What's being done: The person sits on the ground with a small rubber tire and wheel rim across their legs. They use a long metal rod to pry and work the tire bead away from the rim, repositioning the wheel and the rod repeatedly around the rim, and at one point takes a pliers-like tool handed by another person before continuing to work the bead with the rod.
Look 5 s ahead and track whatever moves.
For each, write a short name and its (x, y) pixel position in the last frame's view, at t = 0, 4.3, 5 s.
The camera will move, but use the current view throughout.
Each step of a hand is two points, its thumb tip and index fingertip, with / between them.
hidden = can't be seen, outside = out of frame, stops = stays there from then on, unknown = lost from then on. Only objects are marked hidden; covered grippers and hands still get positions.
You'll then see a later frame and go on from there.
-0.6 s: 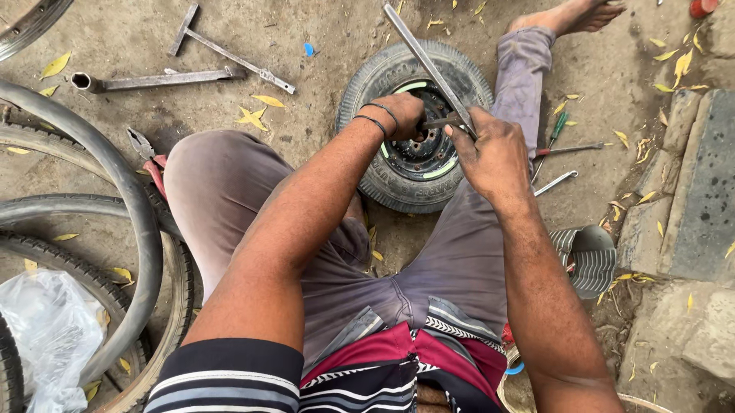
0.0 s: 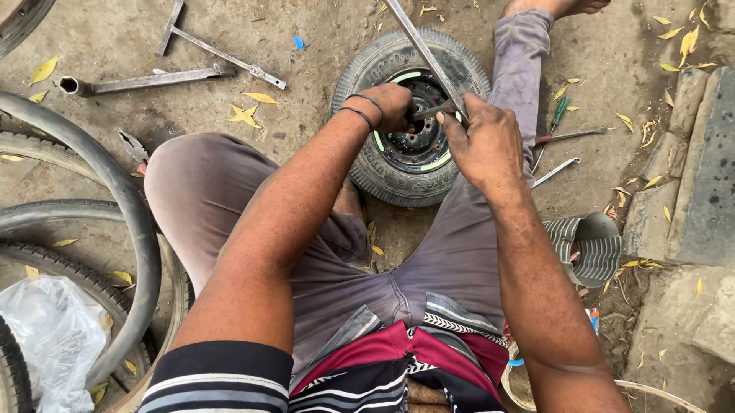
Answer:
long metal T-handle wrench rod: (436, 75) (488, 164) (498, 170)
left hand: (410, 135)/(408, 122) (418, 51)/(402, 57) (509, 104)/(490, 109)
right hand: (439, 120)/(459, 120) (503, 181)/(503, 160) (504, 210)/(516, 209)

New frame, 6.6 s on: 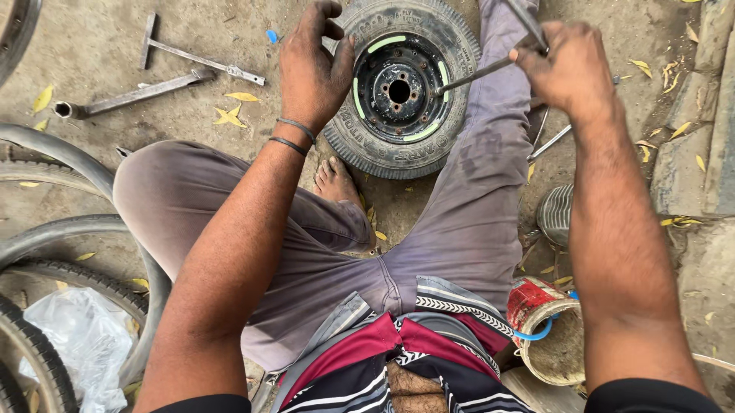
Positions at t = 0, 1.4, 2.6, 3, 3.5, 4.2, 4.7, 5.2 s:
long metal T-handle wrench rod: (523, 40) (520, 51) (487, 23) (488, 78) (501, 37) (449, 43) (423, 22) (121, 96)
left hand: (345, 41)/(336, 13) (502, 3)/(465, 1) outside outside (507, 61)/(482, 34) (454, 60)/(435, 48) (403, 37)/(386, 54) (131, 91)/(135, 88)
right hand: (510, 57)/(525, 51) (517, 62)/(566, 73) (499, 33)/(520, 40) (470, 59)/(504, 56) (522, 54)/(542, 27) (527, 113)/(557, 110) (476, 257)/(479, 260) (500, 173)/(502, 168)

